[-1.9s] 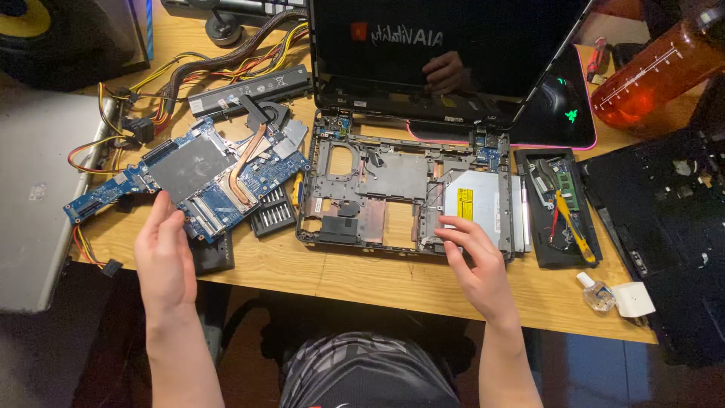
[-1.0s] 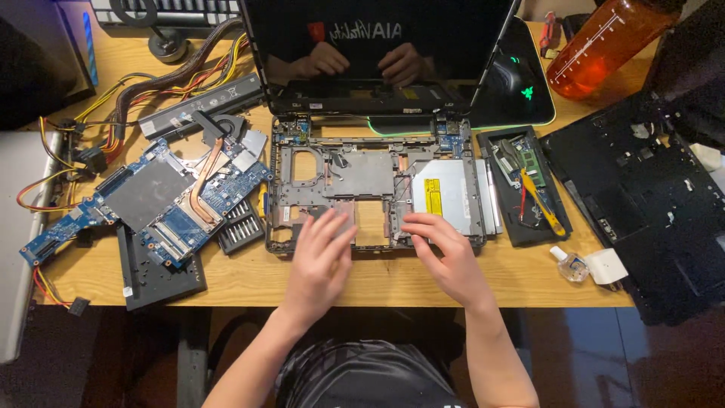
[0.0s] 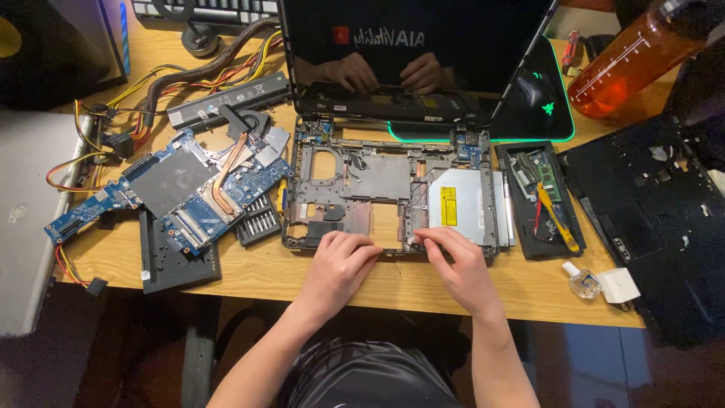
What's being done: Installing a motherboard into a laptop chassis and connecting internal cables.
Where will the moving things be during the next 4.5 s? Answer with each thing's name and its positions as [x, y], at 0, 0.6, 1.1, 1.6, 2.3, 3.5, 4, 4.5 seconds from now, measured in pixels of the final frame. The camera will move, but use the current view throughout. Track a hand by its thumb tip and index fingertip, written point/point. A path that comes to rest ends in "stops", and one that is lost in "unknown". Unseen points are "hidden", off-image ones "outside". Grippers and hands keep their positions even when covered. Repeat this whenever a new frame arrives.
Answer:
black laptop screen lid: [410, 45] [410, 45] hidden hidden [390, 132] [379, 130] [397, 133] [397, 135]
left hand: [374, 260]/[376, 249] [373, 258]/[375, 249] [371, 265]/[381, 252] [363, 265]/[379, 254] [337, 256]/[346, 245] [268, 68]/[274, 36] [267, 56]/[280, 35] [262, 55]/[276, 36]
right hand: [428, 243]/[420, 232] [523, 128]/[518, 123] unknown

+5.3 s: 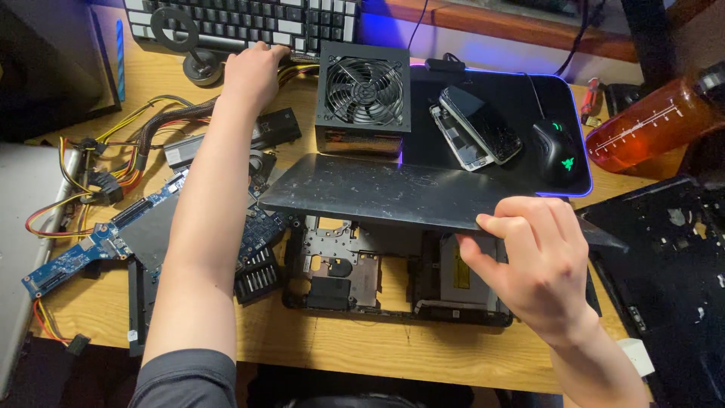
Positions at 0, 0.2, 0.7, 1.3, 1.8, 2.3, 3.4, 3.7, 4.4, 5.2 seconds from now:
black laptop screen lid: [421, 195] [423, 196] [426, 198] [424, 197] [424, 196] [423, 198] [428, 208] [427, 206] [419, 196] [431, 205]
left hand: [267, 69]/[285, 50] [265, 72]/[282, 50] [265, 76]/[279, 47] [260, 77]/[279, 48] [261, 77]/[280, 45] [262, 73]/[281, 49] [167, 113]/[207, 101] [236, 66]/[248, 60] [269, 74]/[279, 54] [259, 77]/[270, 53]

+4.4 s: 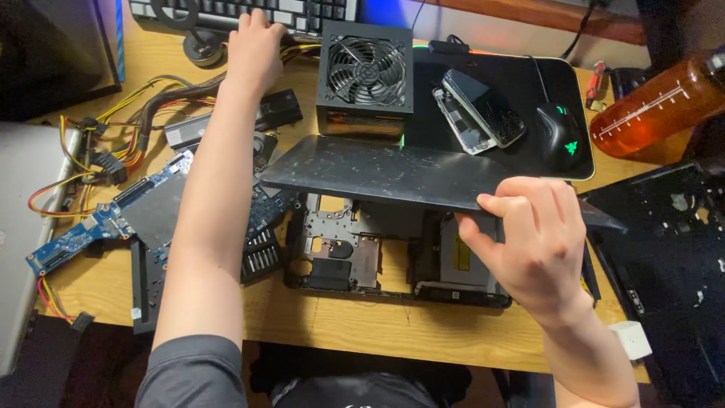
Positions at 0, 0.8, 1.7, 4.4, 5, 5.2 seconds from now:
black laptop screen lid: [424, 176] [455, 187] [455, 200] [430, 93] [446, 101] [446, 101]
left hand: [271, 55]/[281, 34] [262, 58]/[273, 33] [409, 313]/[427, 279] [416, 309]/[423, 266] stops
right hand: [471, 216]/[491, 204] [467, 223]/[492, 208] [470, 221]/[494, 205] [637, 114]/[619, 122] [498, 245]/[499, 230] [465, 240]/[463, 218]

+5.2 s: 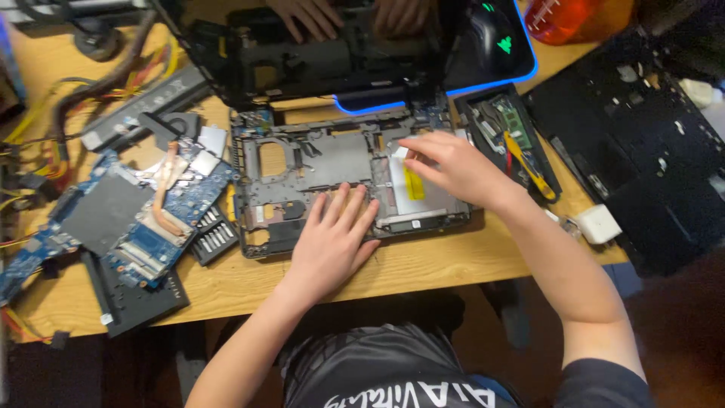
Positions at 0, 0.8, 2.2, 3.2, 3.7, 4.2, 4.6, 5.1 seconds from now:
left hand: [377, 243]/[373, 201] [363, 239]/[363, 210] [199, 18]/outside [195, 22]/[199, 11] [121, 26]/outside [361, 251]/[358, 222] [366, 244]/[365, 224] [282, 160]/[291, 146]
right hand: [409, 166]/[404, 145] [440, 109]/[434, 104] [342, 161]/[335, 155] [350, 160]/[342, 154] [422, 150]/[424, 142] [421, 178]/[414, 159] [382, 160]/[381, 150] [394, 159]/[391, 147]

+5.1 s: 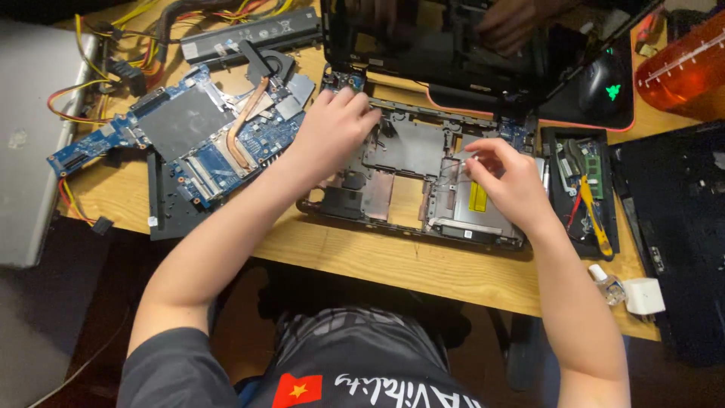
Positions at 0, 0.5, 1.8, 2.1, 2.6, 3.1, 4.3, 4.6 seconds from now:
left hand: [361, 131]/[374, 121] [374, 116]/[380, 104] [452, 177]/[447, 169] [452, 177]/[447, 168] [449, 176]/[448, 170] [449, 174]/[448, 170] [457, 172]/[456, 166] [457, 171]/[455, 163]

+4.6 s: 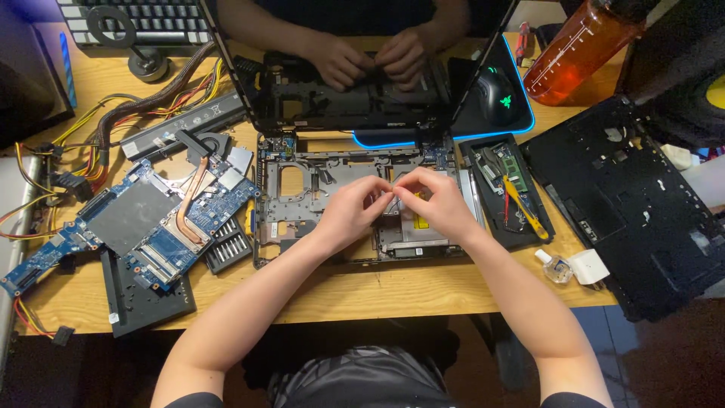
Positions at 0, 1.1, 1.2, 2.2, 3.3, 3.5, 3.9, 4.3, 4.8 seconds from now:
thin internal laptop cable: [393, 193] [392, 192] [390, 192] [389, 201] [386, 197] [386, 193] [404, 178] [385, 189] [385, 190]
left hand: [391, 197]/[388, 191] [390, 196]/[386, 190] [386, 191]/[382, 186] [387, 203]/[381, 197] [236, 223]/[235, 211] [134, 217]/[129, 215] [216, 236]/[198, 207] [354, 206]/[368, 189] [356, 199]/[374, 183]
right hand: [399, 192]/[398, 189] [399, 192]/[399, 189] [401, 191]/[401, 188] [394, 206]/[392, 200] [390, 198]/[390, 194] [389, 194]/[388, 190] [407, 169]/[404, 165] [391, 195]/[390, 183] [388, 198]/[391, 192]

